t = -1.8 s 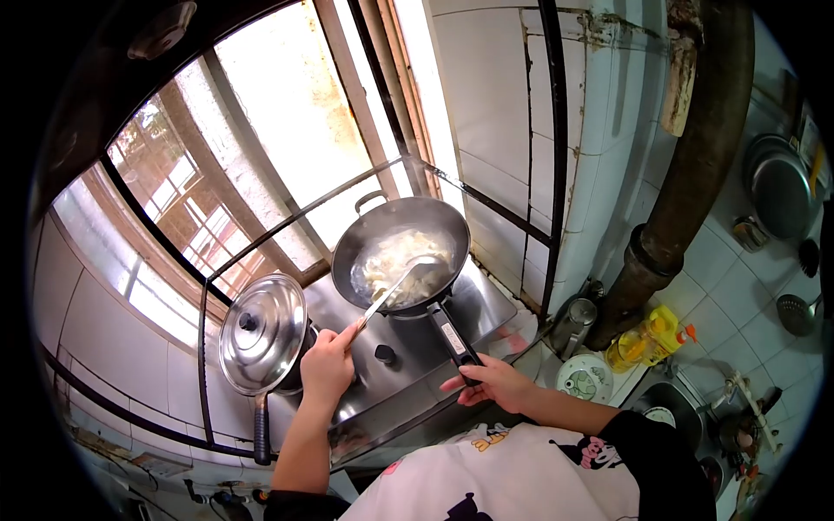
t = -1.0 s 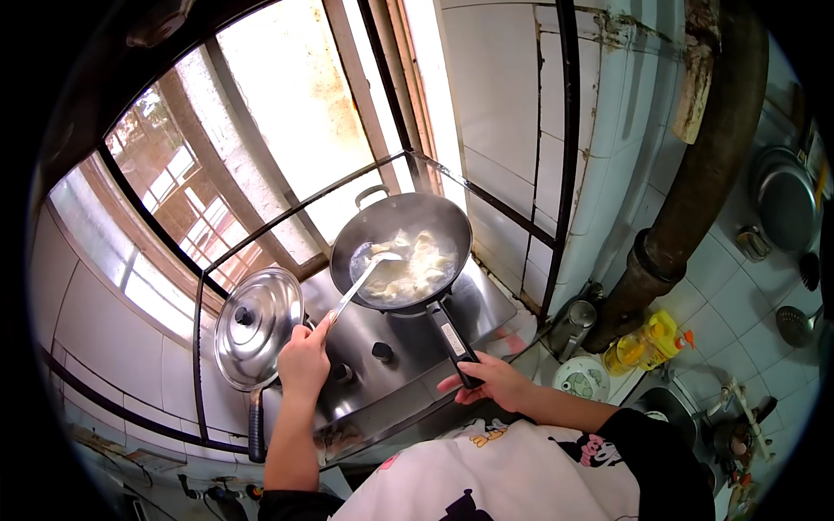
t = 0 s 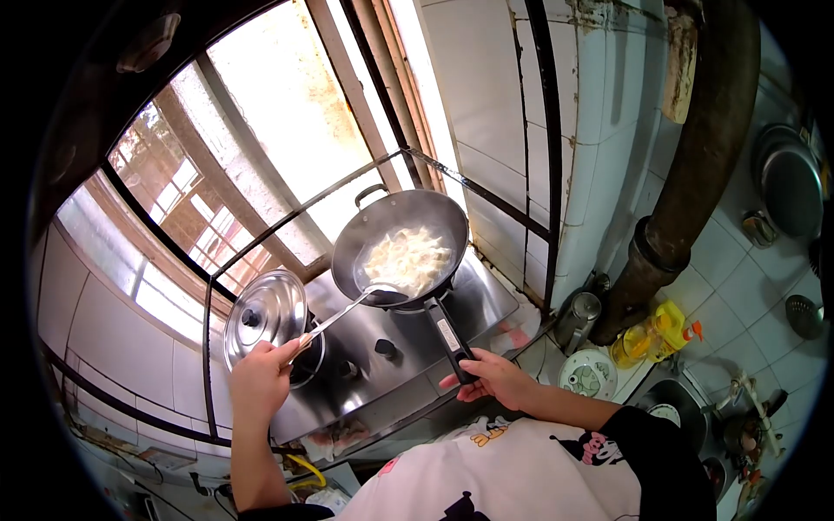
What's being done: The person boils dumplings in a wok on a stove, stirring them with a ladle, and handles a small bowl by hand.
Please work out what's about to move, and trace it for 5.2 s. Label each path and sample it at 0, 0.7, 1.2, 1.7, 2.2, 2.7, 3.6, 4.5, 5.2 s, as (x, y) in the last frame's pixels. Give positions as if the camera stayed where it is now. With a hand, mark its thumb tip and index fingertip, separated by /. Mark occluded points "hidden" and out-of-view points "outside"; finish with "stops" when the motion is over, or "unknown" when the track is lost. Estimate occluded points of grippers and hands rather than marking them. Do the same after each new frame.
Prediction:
metal ladle with wooden handle: (336, 317) (362, 274) (364, 245) (364, 272) (341, 288) (342, 286) (349, 299) (354, 300) (346, 304)
left hand: (289, 365)/(296, 343) (334, 331)/(333, 310) (343, 296)/(345, 273) (339, 322)/(342, 298) (338, 353)/(325, 333) (345, 357)/(334, 338) (331, 354)/(340, 332) (335, 304)/(342, 308) (313, 314)/(322, 311)

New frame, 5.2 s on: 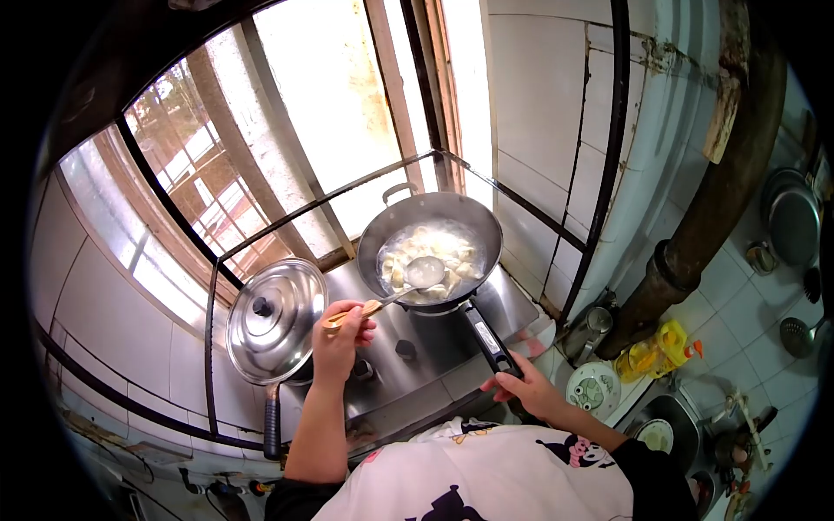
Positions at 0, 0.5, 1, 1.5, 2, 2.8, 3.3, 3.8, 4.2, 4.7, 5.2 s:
metal ladle with wooden handle: (390, 300) (378, 270) (394, 291) (383, 272) (381, 263) (401, 253) (389, 255) (406, 254) (365, 271) (384, 284) (385, 298)
left hand: (354, 308)/(361, 306) (341, 277)/(346, 276) (341, 301)/(349, 297) (358, 286)/(360, 282) (352, 268)/(355, 268) (381, 245)/(382, 248) (354, 251)/(357, 251) (360, 256)/(363, 250) (332, 291)/(332, 281) (336, 297)/(340, 293) (337, 305)/(342, 305)

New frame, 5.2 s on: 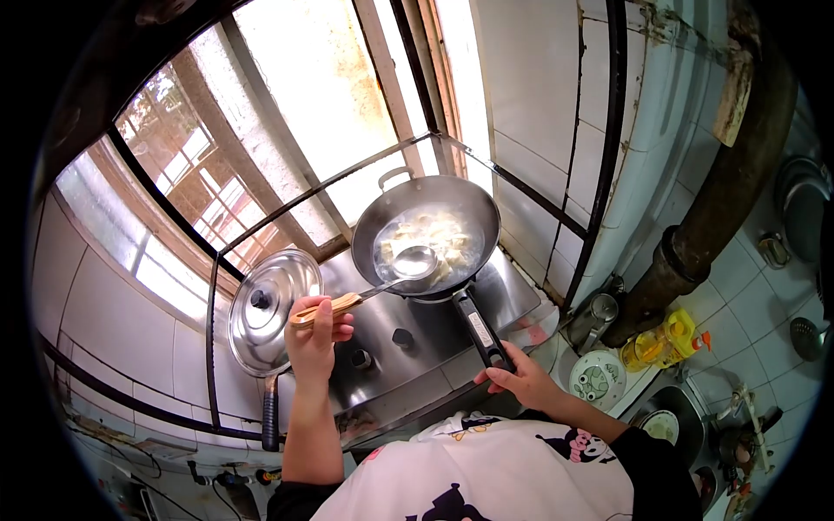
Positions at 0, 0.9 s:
metal ladle with wooden handle: (370, 292) (353, 293)
left hand: (321, 300)/(327, 300) (302, 287)/(312, 302)

